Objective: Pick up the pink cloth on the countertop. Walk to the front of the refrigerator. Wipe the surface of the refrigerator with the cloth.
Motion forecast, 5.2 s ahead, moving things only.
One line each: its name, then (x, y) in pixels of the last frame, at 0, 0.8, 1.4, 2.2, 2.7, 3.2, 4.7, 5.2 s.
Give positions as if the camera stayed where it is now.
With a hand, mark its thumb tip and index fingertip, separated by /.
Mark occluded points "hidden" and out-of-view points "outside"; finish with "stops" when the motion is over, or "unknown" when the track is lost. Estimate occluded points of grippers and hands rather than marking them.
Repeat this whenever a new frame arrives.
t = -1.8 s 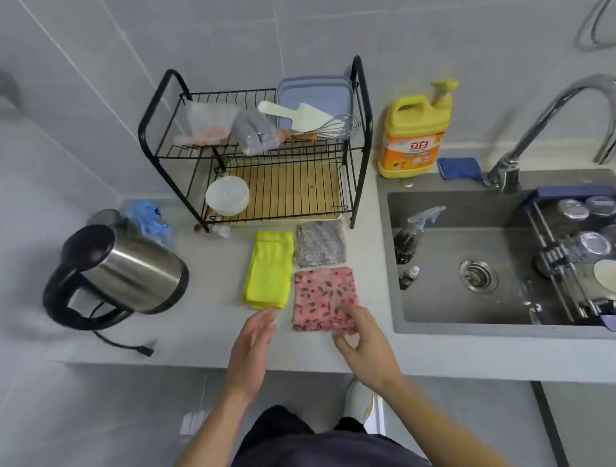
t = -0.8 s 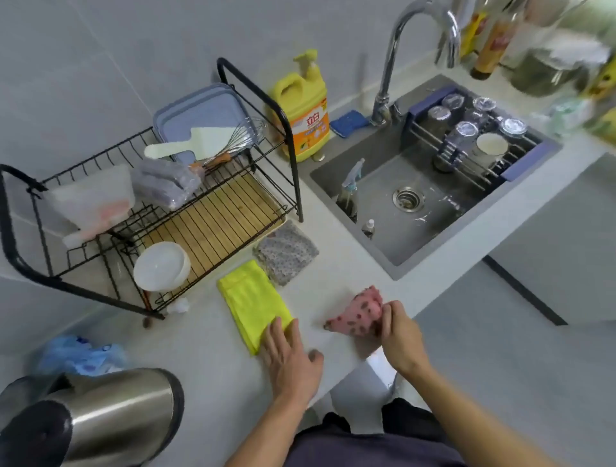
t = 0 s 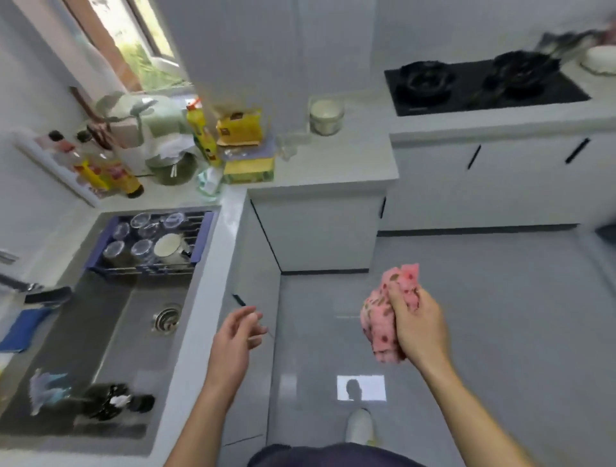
pink patterned cloth: (387, 313) (550, 258) outside outside outside outside hidden hidden
left hand: (252, 317)/(260, 310) (428, 200)/(433, 204) (530, 182)/(531, 187) outside outside outside unknown
right hand: (394, 284)/(392, 303) (559, 253)/(552, 260) outside outside outside outside unknown

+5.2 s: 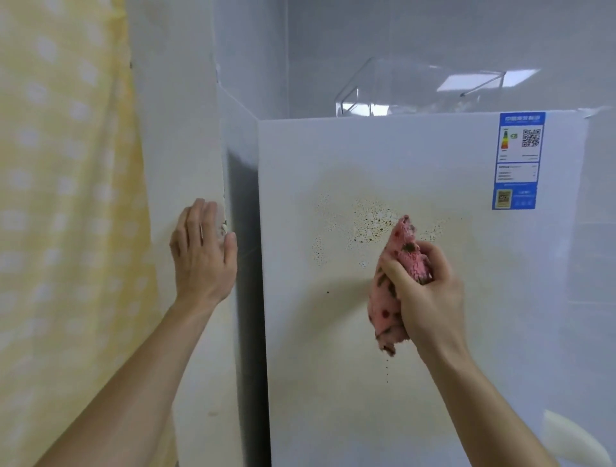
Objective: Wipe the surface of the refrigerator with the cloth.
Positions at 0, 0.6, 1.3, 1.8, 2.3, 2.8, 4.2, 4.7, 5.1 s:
pink patterned cloth: (394, 286) (294, 203) (293, 206) (286, 182) (288, 149) (297, 255) (289, 184) (293, 221) (298, 215)
left hand: (226, 232)/(209, 207) (224, 228)/(208, 202) (225, 213)/(211, 193) (226, 209)/(210, 188) (223, 209)/(207, 187) (226, 218)/(212, 187) (225, 219)/(209, 188) (224, 215)/(210, 190) (224, 212)/(211, 189)
right hand: (386, 256)/(396, 252) (284, 209)/(277, 183) (267, 203)/(278, 162) (263, 183)/(280, 144) (265, 144)/(283, 103) (277, 255)/(290, 221) (268, 183)/(279, 146) (274, 218)/(292, 187) (278, 213)/(294, 178)

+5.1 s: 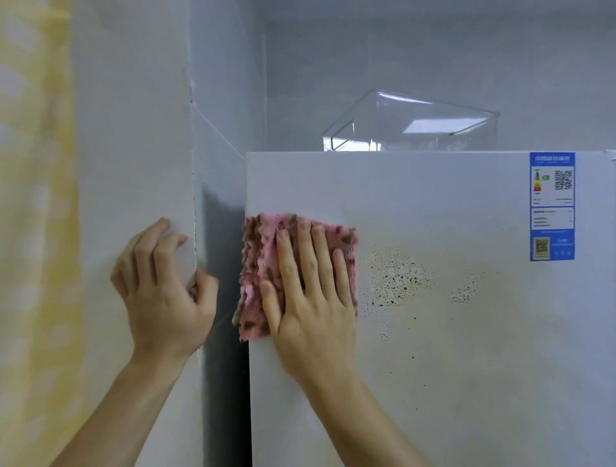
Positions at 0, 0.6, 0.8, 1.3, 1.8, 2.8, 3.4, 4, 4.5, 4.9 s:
pink patterned cloth: (298, 274) (325, 285) (331, 259) (359, 250) (361, 174) (434, 250) (466, 249) (501, 253) (532, 212) (556, 217)
left hand: (194, 270)/(177, 240) (197, 271)/(183, 233) (196, 271)/(181, 233) (278, 247)/(268, 208) (279, 246)/(273, 208) (279, 250)/(274, 210) (277, 251)/(272, 213) (285, 255)/(273, 213) stops
right hand: (272, 272)/(294, 227) (296, 292)/(321, 244) (302, 268)/(324, 220) (330, 252)/(358, 208) (333, 178)/(361, 131) (402, 259)/(426, 209) (437, 257)/(457, 209) (474, 264)/(502, 216) (508, 227)/(533, 182) (532, 226)/(557, 182)

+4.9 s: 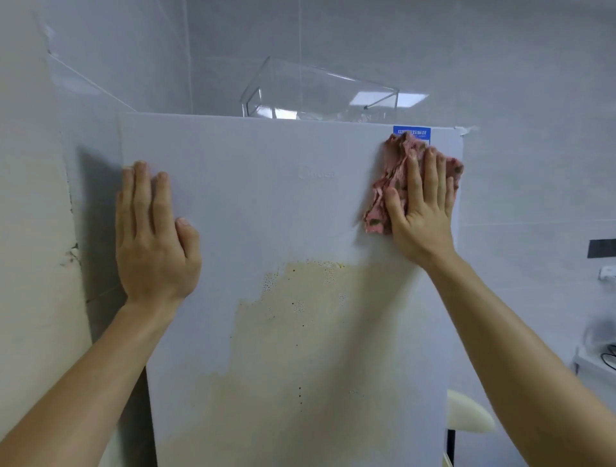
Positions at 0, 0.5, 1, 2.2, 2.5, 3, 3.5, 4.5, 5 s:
pink patterned cloth: (412, 183) (418, 219) (422, 197) (371, 203) (264, 227) (218, 259) (191, 306) (218, 281) (211, 340)
left hand: (171, 216)/(153, 176) (173, 222)/(151, 179) (168, 220)/(151, 178) (171, 218)/(150, 176) (169, 216)/(149, 177) (156, 225)/(145, 187) (156, 253)/(142, 209) (83, 270)/(41, 226) (86, 270)/(56, 234)
right hand: (393, 190)/(416, 153) (398, 227)/(420, 189) (406, 206)/(430, 173) (350, 208)/(381, 175) (238, 232)/(257, 191) (187, 263)/(199, 218) (153, 319)/(167, 269) (169, 287)/(204, 240) (171, 352)/(190, 305)

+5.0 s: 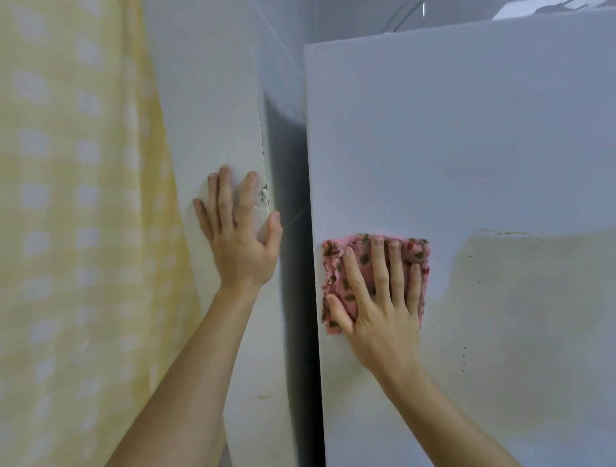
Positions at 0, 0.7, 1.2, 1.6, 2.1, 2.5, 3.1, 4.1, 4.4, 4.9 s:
pink patterned cloth: (375, 282) (369, 311) (393, 261) (407, 242) (424, 311) (455, 207) (485, 229) (529, 209) (522, 296) (563, 212)
left hand: (268, 208)/(247, 175) (265, 207)/(241, 173) (266, 208)/(243, 173) (264, 208)/(242, 172) (264, 211)/(246, 175) (362, 238)/(354, 200) (362, 241)/(354, 202) (360, 243)/(360, 202) stops
right hand: (336, 288)/(356, 246) (344, 317)/(351, 279) (366, 262)/(381, 223) (378, 238)/(395, 196) (395, 314)/(407, 275) (421, 209)/(442, 166) (449, 228)/(473, 184) (493, 216)/(522, 172) (487, 297)/(509, 257) (525, 218)/(558, 172)

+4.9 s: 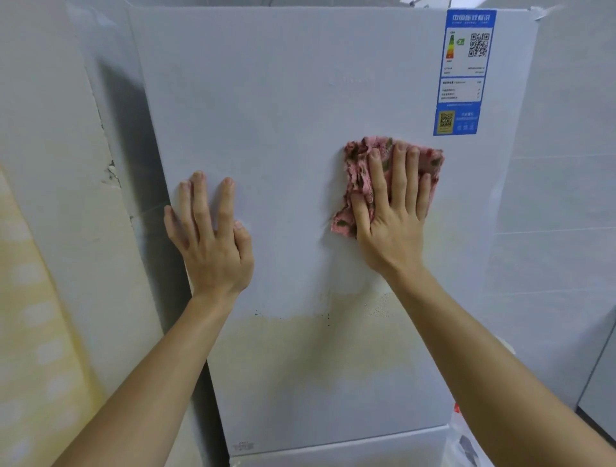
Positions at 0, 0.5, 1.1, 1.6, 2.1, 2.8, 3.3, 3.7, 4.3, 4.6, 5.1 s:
pink patterned cloth: (388, 185) (401, 212) (425, 245) (449, 207) (479, 160) (460, 218) (409, 278) (411, 176) (364, 240) (353, 195) (313, 248)
right hand: (363, 191)/(383, 150) (375, 220)/(397, 180) (402, 248)/(423, 212) (428, 211)/(454, 178) (464, 160)/(497, 128) (442, 218)/(469, 187) (391, 277)/(416, 248) (392, 171)/(428, 143) (328, 242)/(350, 205) (321, 194)/(347, 159) (287, 249)/(294, 212)

